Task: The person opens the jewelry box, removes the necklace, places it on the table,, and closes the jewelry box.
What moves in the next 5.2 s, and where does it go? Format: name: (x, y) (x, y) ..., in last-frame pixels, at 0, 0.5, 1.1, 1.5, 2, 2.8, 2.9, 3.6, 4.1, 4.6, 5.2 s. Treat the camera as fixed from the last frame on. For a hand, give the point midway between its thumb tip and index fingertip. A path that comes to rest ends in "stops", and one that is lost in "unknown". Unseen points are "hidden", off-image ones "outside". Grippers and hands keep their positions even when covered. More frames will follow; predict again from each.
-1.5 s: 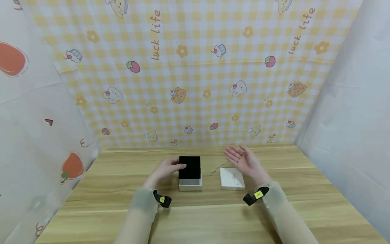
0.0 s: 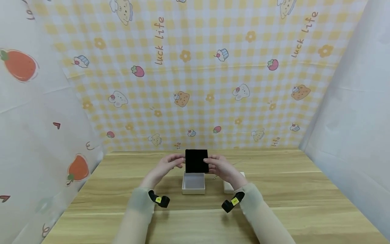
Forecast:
left hand: (181, 159) (180, 171) (183, 181) stops

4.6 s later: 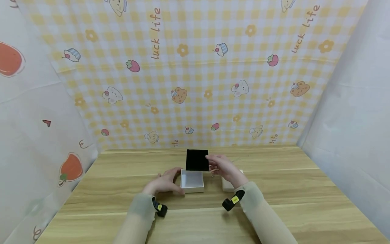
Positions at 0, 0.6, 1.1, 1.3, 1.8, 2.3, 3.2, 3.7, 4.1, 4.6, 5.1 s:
black foam insert: (197, 160) (196, 164) (195, 166) (194, 168) (193, 170) (192, 173) (192, 175) stops
right hand: (202, 159) (201, 163) (200, 165) (199, 167) (197, 168) (197, 170) (196, 170) (196, 169) (196, 169) stops

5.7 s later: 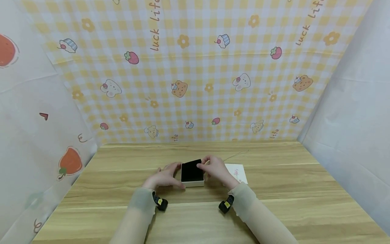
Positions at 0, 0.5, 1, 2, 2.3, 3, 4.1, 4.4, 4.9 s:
right hand: (197, 166) (197, 167) (197, 167) (198, 170) (194, 168) (191, 172) (192, 175) (192, 175) (189, 176)

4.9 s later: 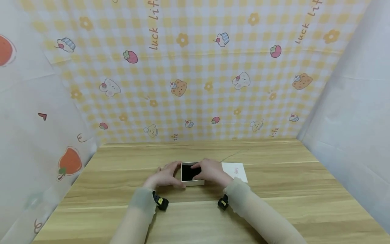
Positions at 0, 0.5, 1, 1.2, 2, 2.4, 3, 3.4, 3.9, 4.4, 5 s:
right hand: (189, 175) (186, 176) (182, 175) (181, 176) (192, 163) (207, 160) (221, 165) (225, 171) (227, 174) stops

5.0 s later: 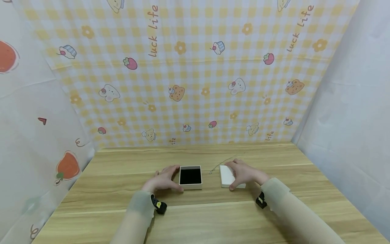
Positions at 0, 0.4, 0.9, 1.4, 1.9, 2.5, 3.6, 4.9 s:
white jewelry box lid: (232, 176) (232, 175) (230, 172) (227, 169) (222, 168) (218, 169) (206, 171) (195, 172)
right hand: (226, 178) (225, 176) (224, 173) (220, 170) (215, 169) (210, 170) (198, 172) (188, 173)

